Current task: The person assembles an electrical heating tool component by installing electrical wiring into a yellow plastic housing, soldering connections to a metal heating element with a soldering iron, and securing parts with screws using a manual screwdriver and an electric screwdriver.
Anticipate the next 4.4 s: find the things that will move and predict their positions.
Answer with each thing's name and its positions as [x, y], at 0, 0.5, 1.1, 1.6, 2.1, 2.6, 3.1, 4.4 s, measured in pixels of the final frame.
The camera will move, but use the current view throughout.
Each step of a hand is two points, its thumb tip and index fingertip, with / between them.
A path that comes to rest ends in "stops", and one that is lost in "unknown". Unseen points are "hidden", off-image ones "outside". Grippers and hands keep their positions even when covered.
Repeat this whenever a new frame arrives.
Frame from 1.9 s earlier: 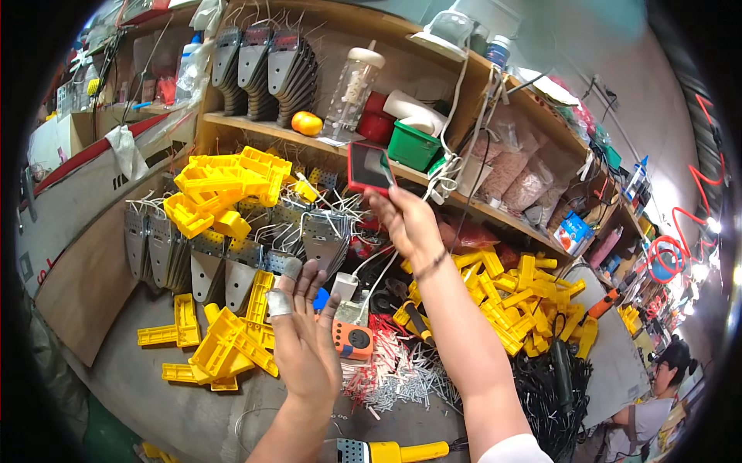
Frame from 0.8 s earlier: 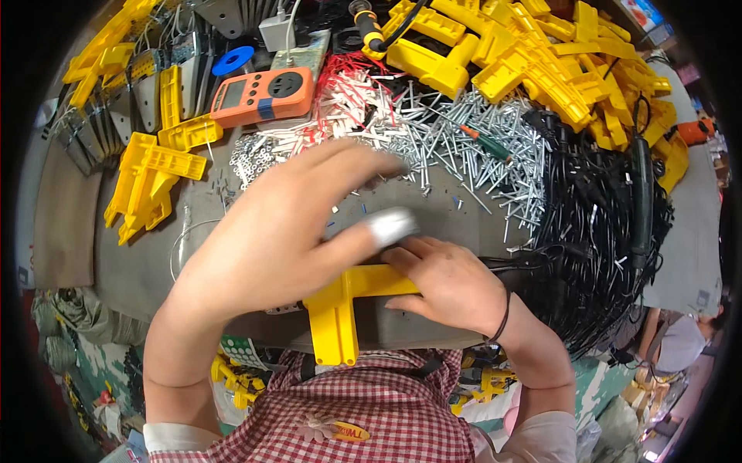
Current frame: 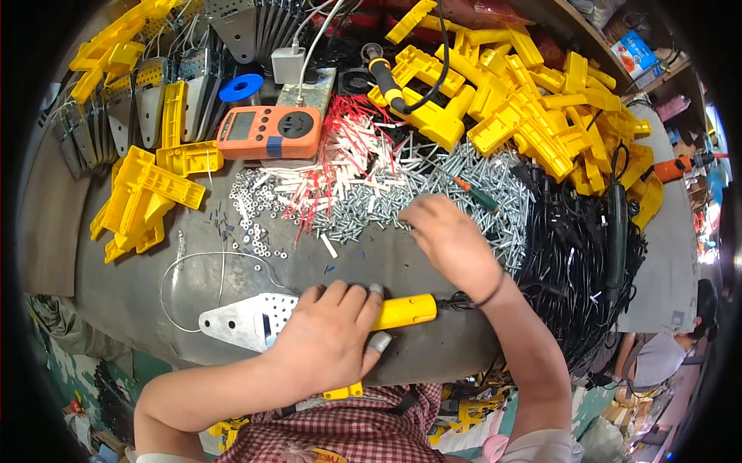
yellow heating tool with metal plate and black cord: [348, 321] [327, 323] [327, 323] [327, 323] [330, 319] [336, 325] [320, 330] [320, 330]
left hand: [368, 350]/[372, 296] [333, 253]/[340, 239] [322, 245]/[332, 223] [312, 416]/[326, 397] [325, 402]/[348, 387] [344, 376]/[339, 289] [382, 248]/[396, 239] [375, 284]/[406, 257]
right hand: [416, 232]/[409, 220] [407, 234]/[404, 224] [394, 229]/[392, 220] [366, 409]/[361, 396] [346, 301]/[351, 293] [413, 252]/[412, 241] [441, 296]/[442, 283] [468, 259]/[472, 247]

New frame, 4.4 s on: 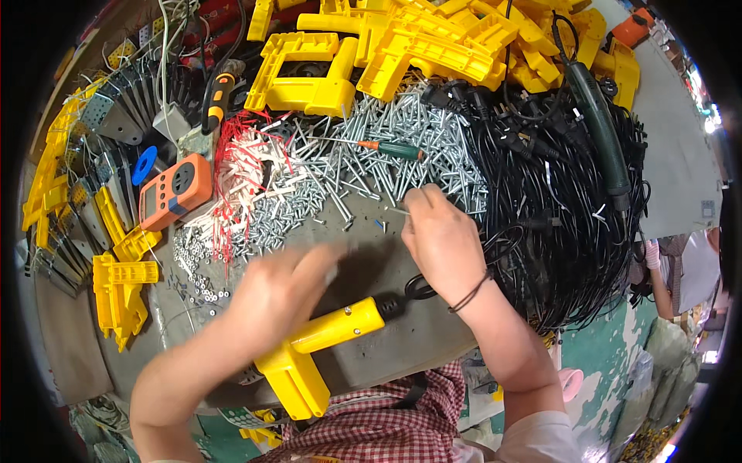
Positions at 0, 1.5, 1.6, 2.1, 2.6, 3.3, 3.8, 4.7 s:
yellow heating tool with metal plate and black cord: [282, 357] [279, 352] [277, 353] [282, 337] [284, 337] [258, 340] [281, 347] [277, 341]
dark green electric screwdriver: [599, 130] [599, 130] [599, 130] [599, 130] [599, 130] [599, 130] [599, 130] [424, 324]
left hand: [314, 291]/[331, 254] [284, 331]/[304, 309] [288, 332]/[300, 312] [315, 409]/[318, 401] [321, 407]/[321, 401] [299, 411]/[315, 400] [306, 358]/[297, 283] [351, 346]/[340, 319]
right hand: [416, 223]/[414, 209] [320, 371]/[302, 353] [311, 392]/[287, 376] [340, 345]/[331, 310] [343, 343]/[322, 306] [324, 326]/[319, 313] [336, 338]/[321, 297] [374, 385]/[449, 190]

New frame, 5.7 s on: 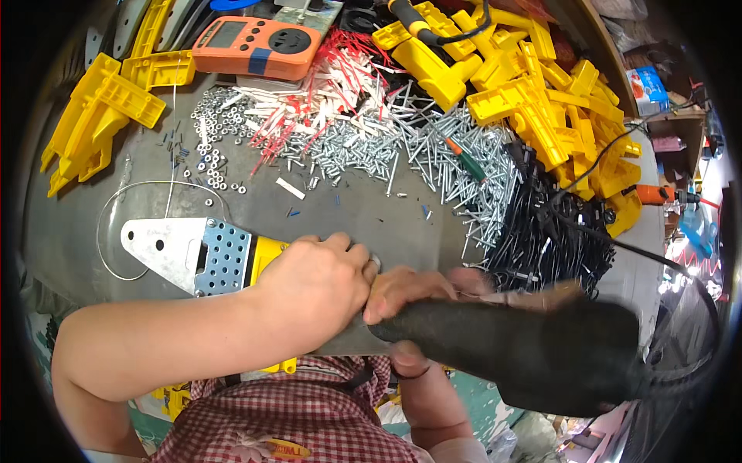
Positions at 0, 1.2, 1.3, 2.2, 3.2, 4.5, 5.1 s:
yellow heating tool with metal plate and black cord: [276, 266] [319, 226] [324, 225] [318, 255] [324, 290] [323, 314] [308, 306]
dark green electric screwdriver: [510, 345] [543, 401] [531, 420] [472, 447] outside [560, 396] [492, 304]
left hand: [348, 299]/[354, 274] [386, 243]/[401, 208] [389, 242]/[403, 210] [294, 263]/[355, 230] [290, 322]/[346, 293] [290, 336]/[326, 319] [258, 340]/[266, 249]
right hand: [418, 377]/[403, 295] [545, 435]/[618, 301] [522, 442]/[602, 294] [412, 450]/[399, 416] [471, 451]/[386, 420] [505, 449]/[559, 221] [543, 298]/[530, 270]

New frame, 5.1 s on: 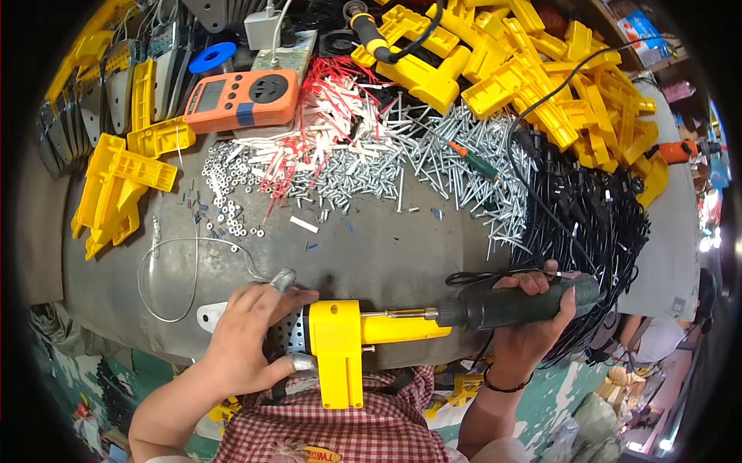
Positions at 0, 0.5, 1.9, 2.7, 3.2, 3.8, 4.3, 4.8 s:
yellow heating tool with metal plate and black cord: [335, 329] [332, 328] [344, 330] [326, 329] [326, 331] [331, 331] [326, 319] [322, 320]
dark green electric screwdriver: [518, 303] [517, 301] [496, 292] [483, 297] [484, 303] [489, 305] [503, 321] [496, 327]
left hand: [295, 362]/[288, 284] [300, 361]/[284, 278] [307, 359]/[295, 277] [274, 327]/[267, 315] [275, 328]/[268, 320] [279, 333]/[285, 317] [296, 353]/[285, 322] [292, 355]/[284, 312]
right hand: [572, 289]/[555, 262] [572, 288]/[556, 259] [548, 277]/[530, 252] [540, 281]/[521, 252] [540, 297]/[526, 264] [542, 298]/[532, 268] [558, 312]/[547, 273] [555, 316]/[541, 274]

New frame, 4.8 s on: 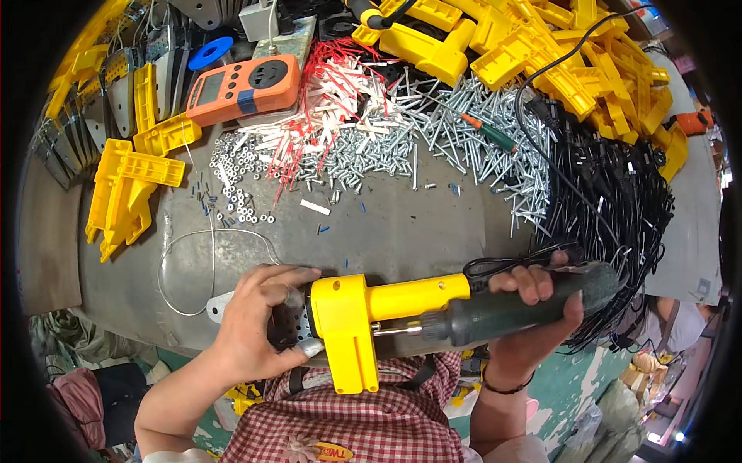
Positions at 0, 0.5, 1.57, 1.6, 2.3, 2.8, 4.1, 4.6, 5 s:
yellow heating tool with metal plate and black cord: [340, 306] [342, 305] [351, 301] [351, 302] [340, 303] [338, 302] [343, 302] [342, 303] [318, 300]
dark green electric screwdriver: [522, 309] [521, 306] [517, 301] [519, 302] [512, 300] [511, 301] [512, 303] [510, 304] [501, 296]
left hand: [310, 343]/[299, 299] [308, 344]/[300, 284] [317, 338]/[315, 283] [316, 339]/[315, 283] [264, 244]/[274, 228] [293, 340]/[284, 324] [302, 338]/[288, 324] [303, 343]/[297, 328] [288, 334]/[282, 321]
right hand: [583, 296]/[567, 251] [580, 291]/[563, 248] [577, 291]/[562, 248] [577, 292]/[562, 248] [568, 288]/[550, 244] [574, 285]/[553, 241] [577, 290]/[560, 252] [573, 289]/[555, 255] [566, 287]/[549, 252]

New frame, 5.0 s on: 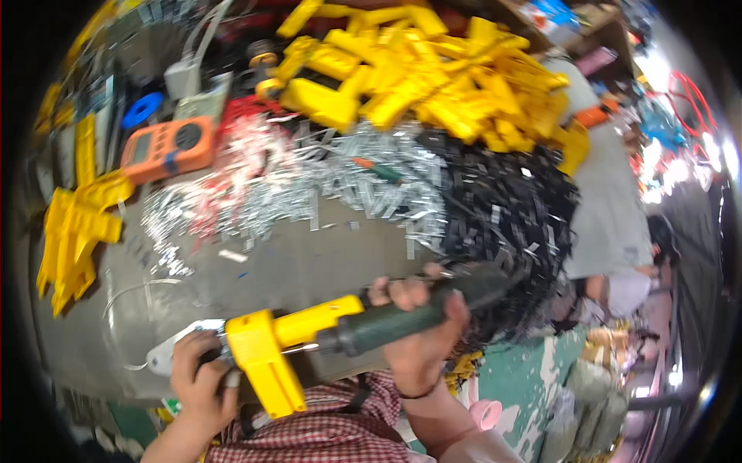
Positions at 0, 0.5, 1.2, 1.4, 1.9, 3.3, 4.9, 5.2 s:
yellow heating tool with metal plate and black cord: [253, 341] [242, 349] [113, 325] [118, 306] [104, 309] stops
dark green electric screwdriver: [412, 315] [523, 199] stops
green and white dot sticker sheet: [172, 406] [172, 406] [172, 406] [172, 406] [185, 419] [187, 431] [180, 419] [180, 417]
left hand: [233, 376]/[225, 364] [226, 385]/[192, 329] [103, 341]/[125, 322] [117, 339]/[118, 322] [204, 417]/[196, 405] [204, 411]/[198, 396] stops
right hand: [473, 297]/[452, 270] [470, 272]/[470, 263] [204, 116]/[220, 110] [185, 116]/[205, 105] [209, 395]/[197, 388] [196, 398]/[193, 388] [199, 398]/[188, 390] [201, 398]/[190, 393]

